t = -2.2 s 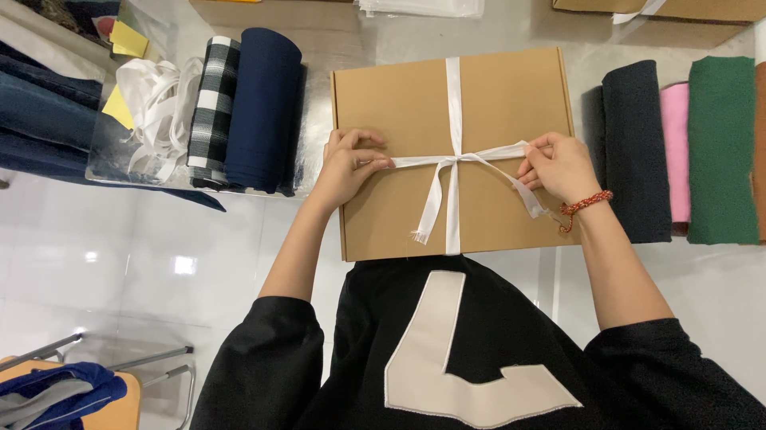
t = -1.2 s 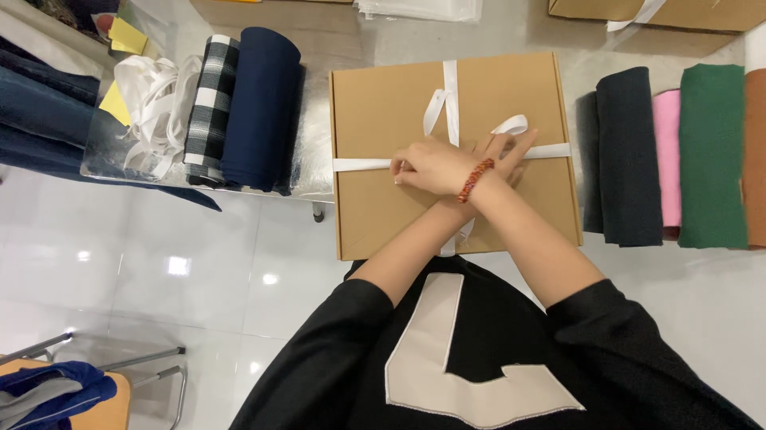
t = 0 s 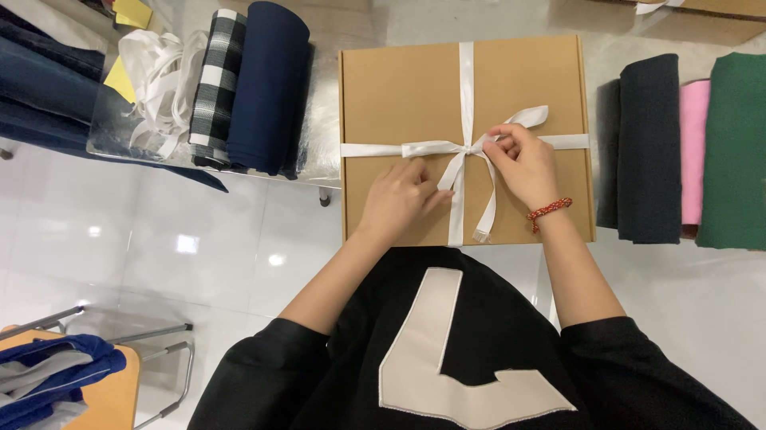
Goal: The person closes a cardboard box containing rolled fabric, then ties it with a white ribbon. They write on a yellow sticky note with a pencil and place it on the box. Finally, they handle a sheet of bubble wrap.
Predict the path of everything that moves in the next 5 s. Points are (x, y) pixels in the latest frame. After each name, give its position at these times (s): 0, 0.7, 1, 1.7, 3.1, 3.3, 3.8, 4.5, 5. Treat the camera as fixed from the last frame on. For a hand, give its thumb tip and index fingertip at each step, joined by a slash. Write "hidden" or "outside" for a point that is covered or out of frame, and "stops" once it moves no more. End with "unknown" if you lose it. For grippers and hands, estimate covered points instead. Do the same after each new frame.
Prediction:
flat brown cardboard box: (464, 143) (464, 143) (464, 143) (462, 131) (435, 124) stops
white ribbon: (467, 149) (464, 149) (463, 150) (436, 100) stops
yellow sticky note: (121, 80) (121, 80) (121, 80) (121, 80) (121, 80) (123, 68) (101, 52) (299, 66) (498, 51)
left hand: (446, 190)/(428, 192) (443, 161)/(448, 142) (402, 138)/(392, 119) (336, 128)/(337, 110) (119, 102)/(112, 95) (111, 89)/(99, 83) (88, 73)/(89, 74) (287, 29)/(289, 24) (449, 103)/(454, 77)
right hand: (487, 146)/(489, 134) (517, 191)/(517, 185) (529, 123)/(539, 115) (545, 69)/(582, 45) outside (253, 1)/outside (242, 0)/outside (297, 35)/(306, 48) (518, 44)/(526, 47)

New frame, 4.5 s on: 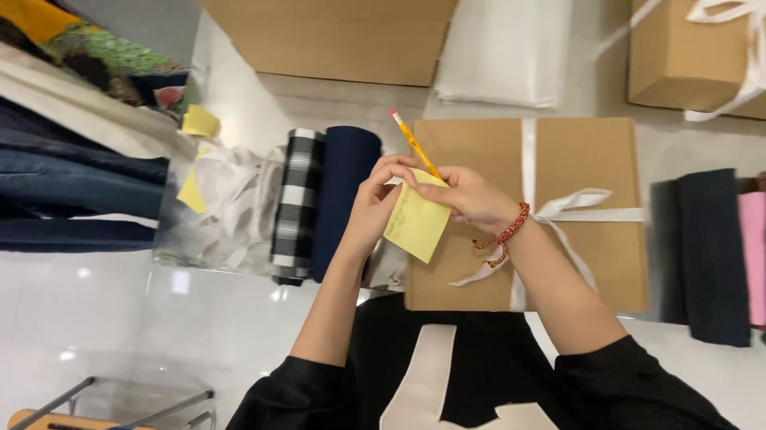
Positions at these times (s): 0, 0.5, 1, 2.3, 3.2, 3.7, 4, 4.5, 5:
yellow pencil: (416, 147) (638, 147) (619, 163) (620, 146) (621, 144) (629, 142) (633, 136) (629, 133) (636, 132)
yellow sticky note: (418, 217) (580, 174) (582, 184) stops
left hand: (409, 186)/(415, 185) (541, 233)/(546, 209) (547, 210)/(553, 197) (554, 184)/(550, 133) (553, 180)/(547, 132) stops
right hand: (415, 188)/(417, 193) (598, 171)/(603, 171) (586, 177)/(597, 184) (553, 145)/(558, 161) (561, 143)/(563, 164) (571, 139)/(571, 161) (574, 136)/(575, 155) (568, 136)/(572, 156) (577, 135)/(579, 157)

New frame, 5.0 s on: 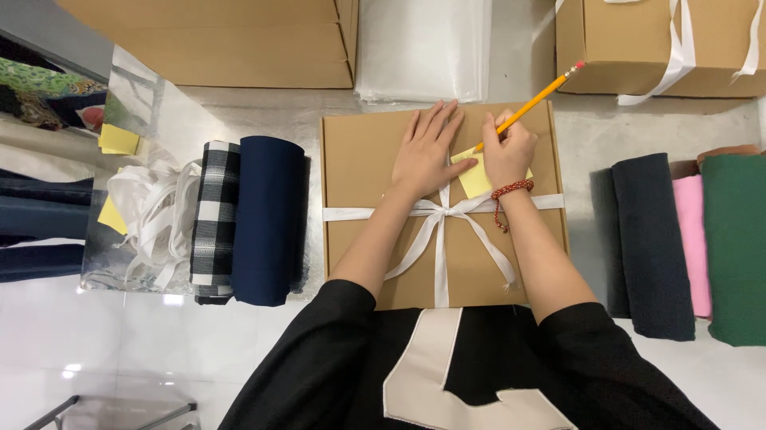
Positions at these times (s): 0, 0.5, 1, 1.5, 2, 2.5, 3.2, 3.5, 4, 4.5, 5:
yellow pencil: (529, 106) (539, 107) (536, 105) (539, 105) (550, 103) (552, 103) (555, 105) (555, 108) (508, 116) (513, 117) (519, 112)
right hand: (490, 115)/(495, 137) (499, 113)/(501, 136) (498, 117)/(501, 134) (501, 118)/(504, 136) (510, 113)/(511, 133) (512, 111)/(513, 133) (515, 114)/(516, 133) (512, 115)/(512, 135) (469, 131)/(476, 152) (473, 127)/(479, 149) (481, 126)/(485, 144)

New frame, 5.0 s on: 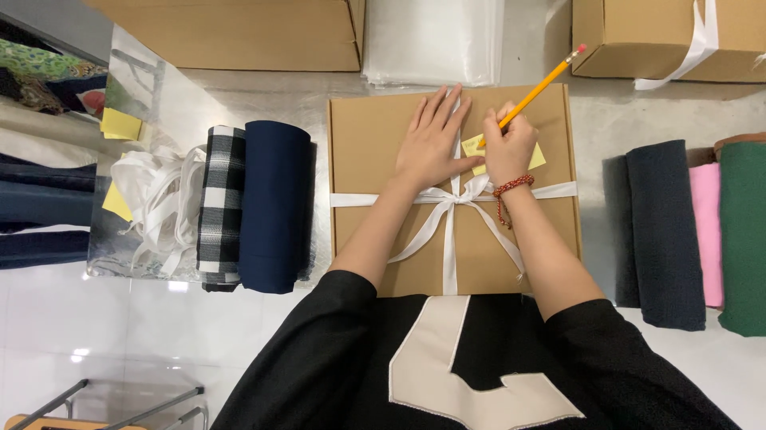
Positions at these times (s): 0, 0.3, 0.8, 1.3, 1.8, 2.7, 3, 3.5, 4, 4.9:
yellow pencil: (531, 97) (540, 92) (537, 93) (540, 95) (547, 94) (554, 158) (578, 155) (566, 161) (396, 106) (220, 94)
left hand: (484, 162)/(470, 98) (484, 163)/(471, 101) (484, 163)/(470, 105) (484, 163)/(472, 105) (485, 163)/(473, 104) (440, 123)/(439, 101) (463, 143)/(457, 108) (448, 133)/(443, 105) (393, 109)/(417, 101) (222, 83)/(233, 103)
right hand: (491, 111)/(495, 130) (499, 105)/(500, 127) (495, 110)/(499, 131) (498, 110)/(502, 130) (503, 109)/(506, 128) (542, 148)/(554, 146) (556, 140)/(563, 142) (544, 154)/(560, 151) (429, 122)/(427, 98) (366, 138)/(369, 108)

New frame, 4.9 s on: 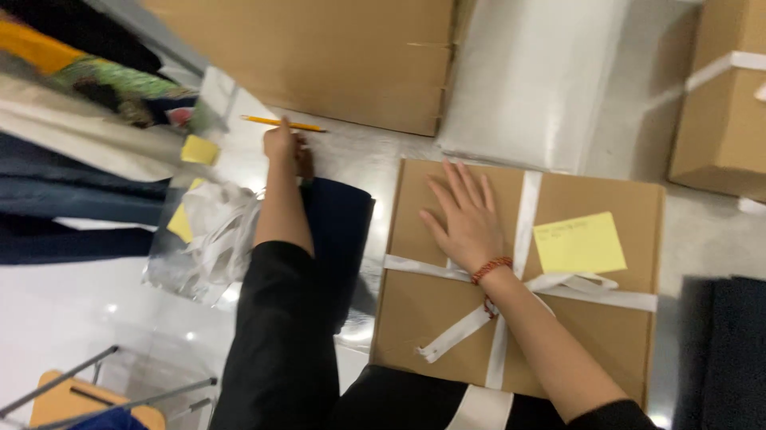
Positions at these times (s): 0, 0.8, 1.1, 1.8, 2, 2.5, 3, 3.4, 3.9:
flat brown cardboard box: (517, 282) (522, 280) (518, 287) (670, 260) outside outside outside outside outside
left hand: (289, 116)/(295, 134) (384, 253)/(379, 236) (374, 253)/(391, 243) (449, 240)/(444, 203) (604, 198)/(554, 154) outside/(730, 79) (741, 180)/(707, 143) (751, 182)/(717, 133) (498, 247)/(509, 226)
right hand: (420, 212)/(429, 181) (677, 304)/(658, 302) (653, 357)/(629, 352) outside outside outside outside outside (556, 259)/(572, 233)

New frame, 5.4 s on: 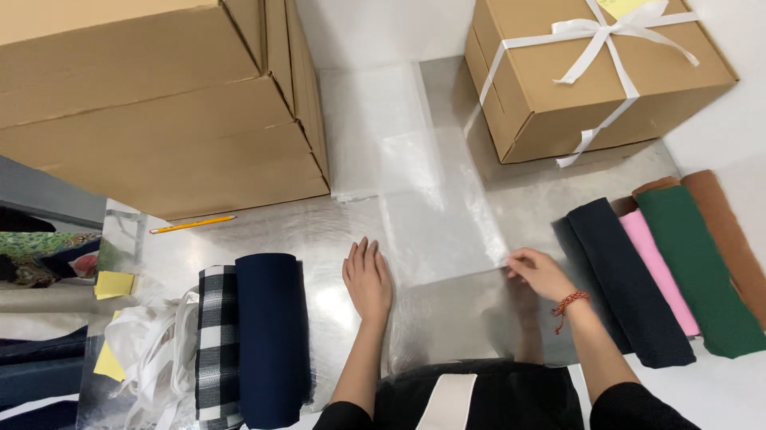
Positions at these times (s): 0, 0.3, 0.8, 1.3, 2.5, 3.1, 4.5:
clear plastic sheet: (440, 205) (444, 210) (450, 206) (432, 230) (444, 248) (449, 157) (426, 207)
clear plastic sheet: (440, 208) (441, 209) (450, 204) (431, 225) (441, 259) (451, 262) (443, 297)
left hand: (379, 255)/(374, 243) (391, 261)/(386, 246) (374, 264)/(372, 247) (382, 261)/(366, 247) (340, 257)/(325, 252) (366, 299)/(365, 288) (389, 375)/(390, 363)
right hand: (510, 263)/(505, 261) (494, 219)/(502, 201) (419, 249)/(411, 217) (446, 266)/(441, 259) (466, 268)/(458, 266) (458, 164)/(453, 117) (526, 317)/(536, 310)

